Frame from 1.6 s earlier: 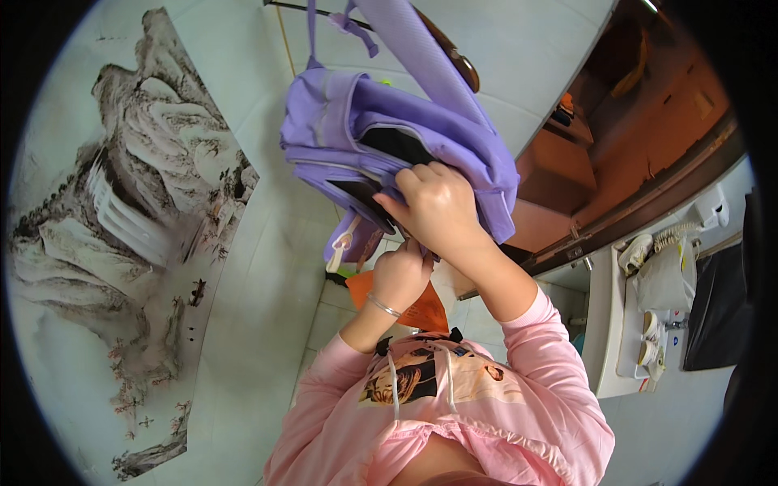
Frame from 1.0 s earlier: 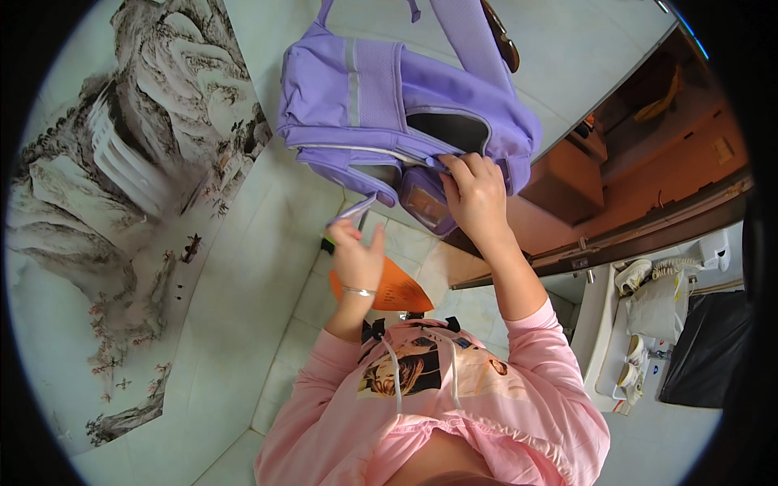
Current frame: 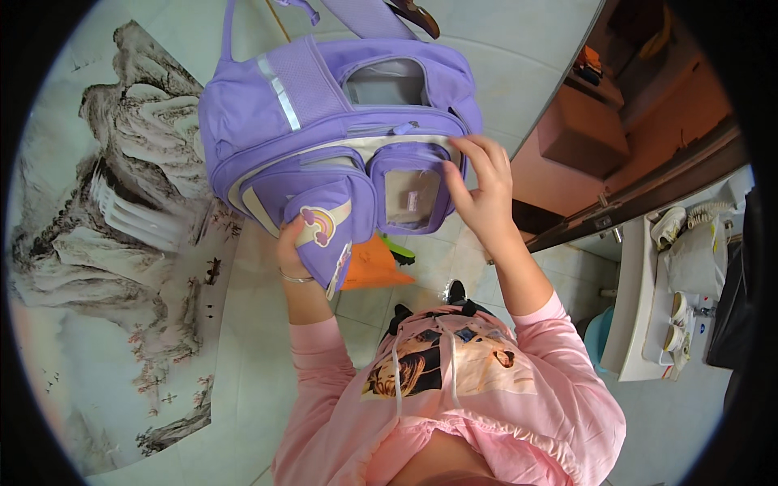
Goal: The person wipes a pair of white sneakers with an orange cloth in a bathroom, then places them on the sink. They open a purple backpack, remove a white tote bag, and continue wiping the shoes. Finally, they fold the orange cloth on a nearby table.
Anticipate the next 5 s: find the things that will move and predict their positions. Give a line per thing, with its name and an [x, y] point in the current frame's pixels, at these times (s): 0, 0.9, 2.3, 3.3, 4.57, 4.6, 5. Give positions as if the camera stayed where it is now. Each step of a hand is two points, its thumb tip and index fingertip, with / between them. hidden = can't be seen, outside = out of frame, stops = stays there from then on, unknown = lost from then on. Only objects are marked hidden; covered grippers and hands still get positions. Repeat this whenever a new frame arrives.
purple backpack: [340, 136] [350, 138] [340, 122] [351, 137] [361, 140] [362, 140] [333, 113]
orange cloth bag: [371, 265] [387, 262] [411, 260] [411, 242] [388, 260] [390, 260] [446, 297]
left hand: [290, 218]/[308, 203] [293, 207]/[310, 189] [389, 183]/[382, 192] [362, 185]/[370, 190] [373, 227]/[371, 238] [376, 230]/[371, 242] [457, 258]/[457, 270]
right hand: [446, 165]/[451, 139] [454, 197]/[462, 215] [417, 228]/[415, 210] [424, 212]/[428, 211] [419, 243]/[452, 206] [419, 245]/[453, 207] [451, 312]/[457, 279]

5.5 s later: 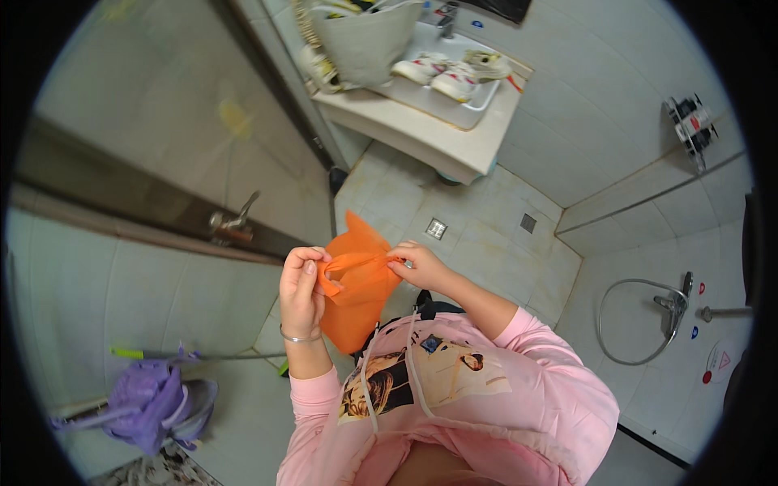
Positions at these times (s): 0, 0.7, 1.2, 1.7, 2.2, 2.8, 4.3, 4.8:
orange cloth bag: [357, 282] [384, 143] [338, 75] [336, 62] [338, 56] [307, 66] [338, 61] [332, 61]
white tote bag of clothes: [362, 39] [362, 39] [362, 39] [364, 31] [375, 31] [375, 29] [366, 35] [364, 38]
left hand: [314, 262]/[319, 257] [341, 107]/[350, 111] [324, 47]/[318, 53] [322, 27]/[307, 27] [340, 30]/[339, 29] [361, 32]/[362, 29] [317, 29]/[306, 26] [331, 33]/[326, 23]
right hand: [390, 267]/[386, 258] [388, 159]/[392, 150] [385, 56]/[388, 47] [362, 21]/[378, 20] [383, 13]/[384, 14] outside [359, 8]/[367, 2] [352, 15]/[356, 9]

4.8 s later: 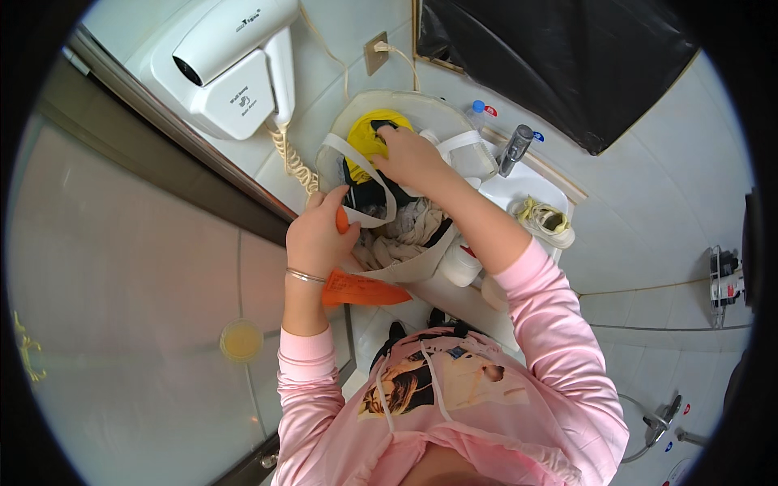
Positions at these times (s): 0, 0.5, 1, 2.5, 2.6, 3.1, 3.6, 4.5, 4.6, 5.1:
orange cloth bag: [359, 289] [352, 287] [330, 325] outside outside outside outside outside outside outside
brown-framed glass door: [188, 316] [188, 316] [188, 316] [188, 316] [188, 316] [241, 371] [275, 387] [355, 373] [356, 365] [429, 360]
left hand: [351, 219]/[341, 194] [329, 206]/[316, 201] [271, 242]/[286, 247] outside outside outside outside [339, 480]/[336, 468] [349, 478]/[348, 468] [463, 479]/[476, 475]
right hand: [380, 158]/[384, 138] [373, 175]/[382, 140] [353, 275]/[350, 252] [364, 477]/[356, 469] outside/[333, 480] [276, 451]/[269, 448] [307, 460]/[291, 456] [360, 450]/[354, 440] [367, 446]/[360, 436] [464, 445]/[465, 439]

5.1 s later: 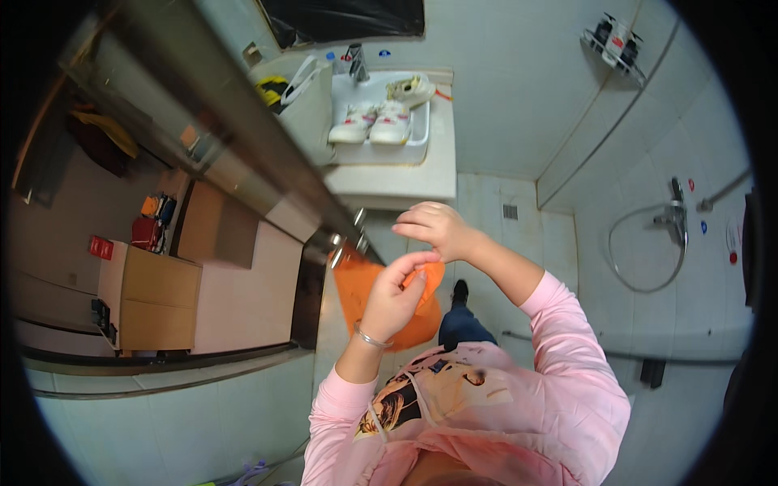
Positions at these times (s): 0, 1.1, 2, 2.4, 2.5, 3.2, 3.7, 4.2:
orange cloth bag: [383, 304] [393, 171] [428, 139] [430, 136] [429, 132] [422, 126] [426, 127] [442, 134]
cream sneaker with yellow laces: [411, 91] [400, 91] [423, 81] [426, 78] [422, 77] [408, 80] [416, 93] [415, 73]
left hand: [422, 271]/[433, 258] [431, 120]/[428, 119] [400, 103]/[413, 105] [417, 100]/[420, 109] [417, 96]/[418, 105] [419, 97]/[416, 107] [424, 97]/[422, 105] [405, 127]/[405, 130]
right hand: [413, 250]/[397, 226] [393, 77]/[392, 79] [433, 69]/[425, 67] [430, 68]/[427, 79] [425, 66]/[422, 78] [407, 64]/[393, 70] [398, 103]/[399, 100] [394, 95]/[400, 95]

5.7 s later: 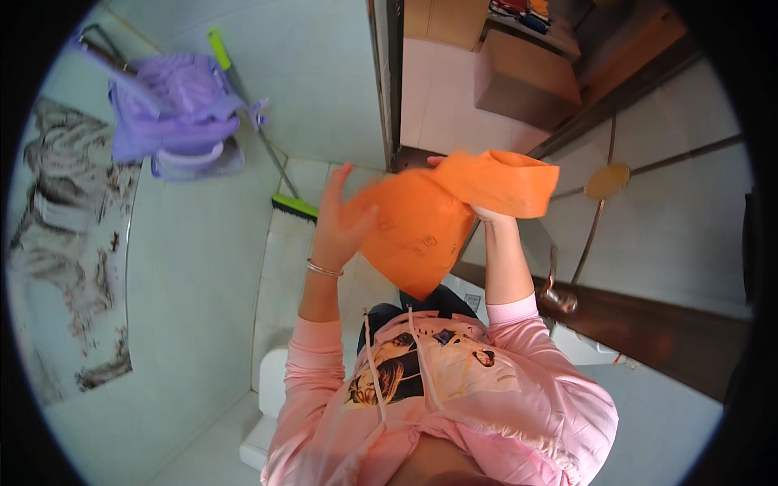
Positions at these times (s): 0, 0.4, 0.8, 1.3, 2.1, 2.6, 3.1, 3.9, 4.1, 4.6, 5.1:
orange cloth bag: [425, 219] [446, 125] [465, 82] [536, 56] [514, 4] outside outside outside outside outside outside
left hand: [365, 204]/[349, 165] [404, 125]/[402, 119] [457, 80]/[450, 78] [480, 79]/[473, 56] outside outside outside outside outside outside outside
right hand: [454, 176]/[446, 161] [465, 101]/[452, 88] [524, 77]/[531, 74] [576, 28]/[570, 20] [601, 16]/[604, 15] outside outside outside outside outside outside

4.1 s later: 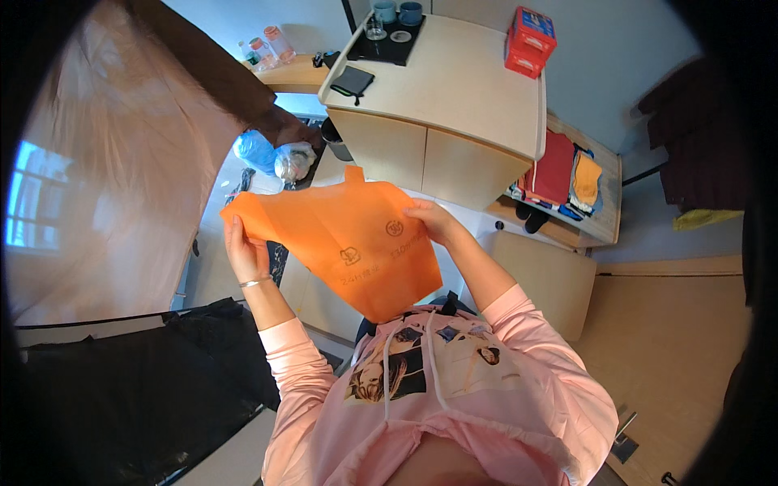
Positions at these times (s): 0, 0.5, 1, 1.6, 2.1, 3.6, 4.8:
orange cloth bag: [359, 243] [355, 150] [414, 155] [346, 117] [250, 156] [451, 63] [468, 110]
left hand: [233, 216]/[236, 200] [307, 198]/[301, 197] [337, 121]/[347, 113] [276, 61]/[278, 49] [153, 129]/[152, 118] outside [422, 127]/[399, 128]
right hand: [404, 208]/[392, 206] [404, 158]/[395, 151] [463, 164]/[455, 154] [425, 179]/[422, 159] [298, 165]/[299, 147] [492, 81]/[487, 78] [521, 123]/[524, 114]

